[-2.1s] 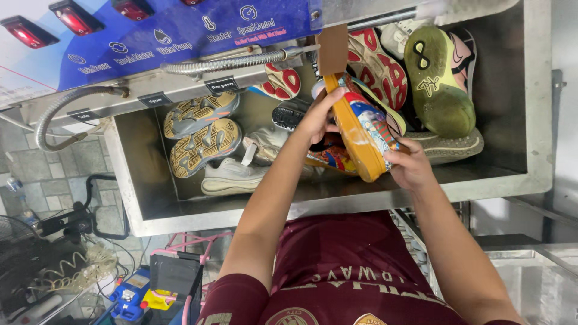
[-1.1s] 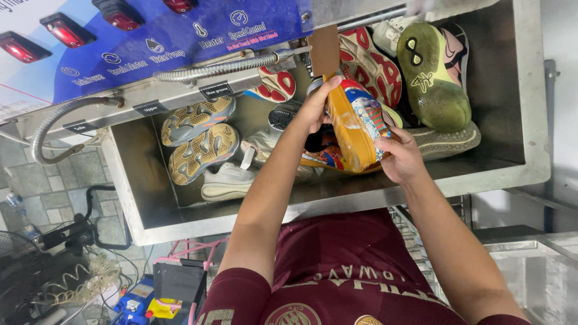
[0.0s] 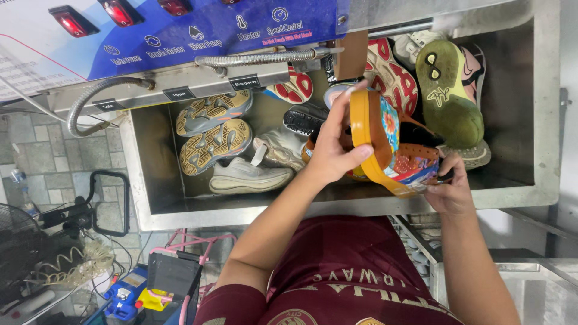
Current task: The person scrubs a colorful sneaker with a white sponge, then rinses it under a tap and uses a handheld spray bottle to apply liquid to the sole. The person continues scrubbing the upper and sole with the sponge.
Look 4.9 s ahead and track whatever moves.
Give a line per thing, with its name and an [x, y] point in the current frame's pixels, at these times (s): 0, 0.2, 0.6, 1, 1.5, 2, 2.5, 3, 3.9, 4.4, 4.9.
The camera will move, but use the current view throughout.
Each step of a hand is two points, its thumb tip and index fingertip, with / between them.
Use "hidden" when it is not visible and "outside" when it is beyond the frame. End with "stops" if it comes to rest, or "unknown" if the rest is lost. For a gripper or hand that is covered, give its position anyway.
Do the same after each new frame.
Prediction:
colorful sneaker with tan sole: [390, 146] [389, 147] [386, 155] [399, 158] [380, 200] [452, 308] outside outside hidden hidden hidden
colorful sneaker with tan sole: [310, 150] [310, 150] [310, 150] [310, 150] [310, 150] [310, 150] [310, 150] [310, 150] [414, 208] [254, 167] [224, 156]
left hand: [368, 148]/[356, 92] [364, 169]/[358, 101] [338, 151]/[363, 120] [340, 133]/[353, 116] [328, 137]/[337, 136] [340, 200]/[348, 198] [363, 242]/[365, 239] [314, 210]/[320, 205] [266, 215]/[267, 207] [199, 174]/[232, 157] [185, 141]/[204, 137]
right hand: [431, 188]/[444, 167] [447, 167]/[433, 136] [436, 169]/[428, 135] [453, 178]/[469, 153] [410, 249]/[433, 232] outside outside outside [378, 183]/[400, 184] [282, 175]/[271, 166] [226, 185]/[226, 157]

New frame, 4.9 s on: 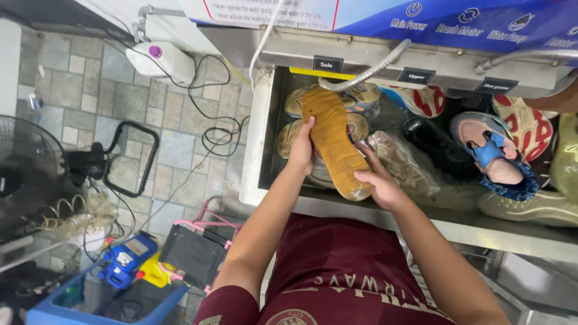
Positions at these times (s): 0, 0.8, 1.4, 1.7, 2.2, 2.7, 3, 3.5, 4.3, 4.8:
colorful sneaker with tan sole: [336, 143] [314, 120] [320, 129] [326, 113] [325, 111] [325, 116] [327, 117] [329, 116] [322, 114] [325, 138]
left hand: [310, 117]/[323, 118] [306, 60]/[327, 63] [302, 69]/[329, 73] [308, 60]/[326, 59] [313, 72]/[329, 76] [314, 69]/[329, 72] [314, 69]/[328, 70] [315, 67]/[329, 69] [300, 63]/[318, 61] [297, 86]/[327, 85]
right hand: [358, 174]/[355, 145] [310, 122]/[325, 103] [328, 144]/[335, 118] [338, 107]/[341, 91] [345, 94]/[342, 89] [342, 96]/[342, 92] [344, 96]/[342, 92] [348, 96]/[345, 94] [339, 106]/[336, 94] [350, 155]/[340, 147]

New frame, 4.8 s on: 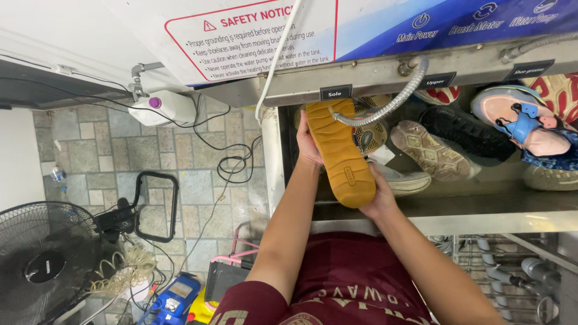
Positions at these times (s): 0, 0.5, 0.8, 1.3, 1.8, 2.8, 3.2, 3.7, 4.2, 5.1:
colorful sneaker with tan sole: [340, 152] [332, 119] [327, 118] [332, 124] [351, 157] [366, 160] [328, 163] [286, 209] [303, 177] [300, 180]
left hand: [302, 110]/[332, 102] [301, 82]/[321, 78] [297, 83]/[318, 80] [296, 83]/[313, 77] [309, 120]/[334, 111] [330, 142]/[320, 126] [357, 172]/[299, 166] [307, 228]/[263, 220] [310, 186]/[286, 177] [300, 193]/[298, 190]
right hand: [372, 167]/[360, 161] [356, 114]/[347, 108] [347, 104]/[344, 102] [353, 120]/[346, 111] [379, 162]/[377, 161] [403, 167]/[394, 151] [363, 198]/[360, 151] [393, 114]/[362, 95] [357, 143]/[337, 119] [311, 183]/[300, 152]

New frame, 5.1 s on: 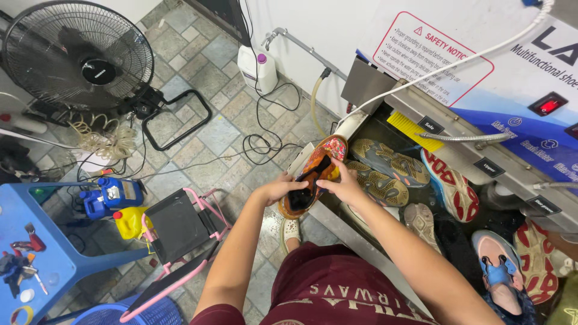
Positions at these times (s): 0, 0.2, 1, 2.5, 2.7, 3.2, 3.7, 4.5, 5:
colorful sneaker with tan sole: [313, 176] [313, 175] [349, 212] [346, 193] [348, 185] [289, 229] [301, 156] [319, 162] [334, 196]
blue spray gun with white bottle: hidden hidden outside outside outside [457, 60] [384, 218] [405, 227] [396, 224]
left hand: [307, 182]/[302, 183] [304, 187]/[290, 181] [334, 254]/[332, 227] [336, 204]/[326, 180] [359, 220]/[342, 192] [284, 237]/[278, 223] [293, 170]/[290, 156] [308, 154]/[311, 167] [332, 198]/[323, 158]
right hand: [321, 183]/[335, 159] [349, 181]/[353, 161] [451, 211]/[451, 185] outside outside [428, 100]/[439, 86] [388, 245]/[386, 231] [408, 253]/[413, 236] [398, 250]/[401, 242]

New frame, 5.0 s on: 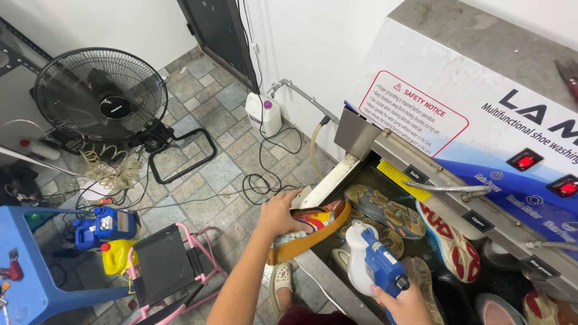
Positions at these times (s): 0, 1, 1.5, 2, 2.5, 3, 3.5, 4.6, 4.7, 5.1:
colorful sneaker with tan sole: [309, 230] [303, 197] stops
blue spray gun with white bottle: [375, 260] [370, 243] [364, 232] [363, 230] [359, 230] [356, 228] [354, 227] [351, 227] [347, 225] [349, 233]
left hand: [306, 233]/[299, 193] [305, 216]/[289, 178] [304, 213]/[288, 179] stops
right hand: [374, 288]/[378, 279] [371, 269]/[378, 254] [365, 258]/[371, 248] [364, 254]/[371, 243] [360, 254]/[369, 240] [357, 252]/[364, 236] [356, 253]/[364, 240] [349, 252]/[358, 238] [347, 250]/[355, 235] [350, 258]/[356, 243]

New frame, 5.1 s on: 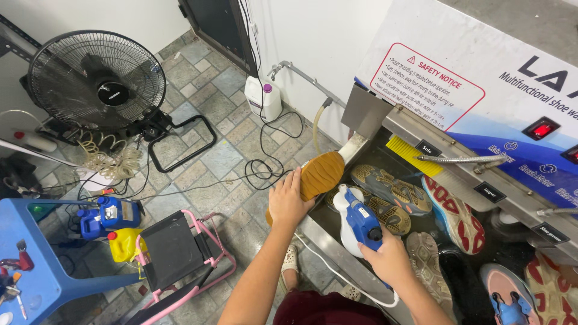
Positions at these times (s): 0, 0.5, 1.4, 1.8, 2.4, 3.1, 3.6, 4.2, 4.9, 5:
blue spray gun with white bottle: [358, 220] [352, 219] [357, 228] [359, 230] [348, 223] [361, 229] [360, 232] [355, 228] [346, 223] [345, 220]
left hand: [314, 199]/[297, 167] [313, 199]/[297, 167] [314, 199]/[297, 167] [315, 199]/[297, 167] [315, 199]/[297, 168] [313, 208]/[294, 178] [313, 206]/[292, 174] [315, 206]/[291, 180] stops
right hand: [360, 245]/[365, 229] [354, 244]/[362, 226] [361, 252]/[369, 235] [363, 254]/[370, 238] [354, 250]/[361, 232] [367, 255]/[373, 237] [366, 258]/[373, 238] [359, 255]/[367, 237] [351, 248]/[360, 227] [351, 247]/[359, 227]

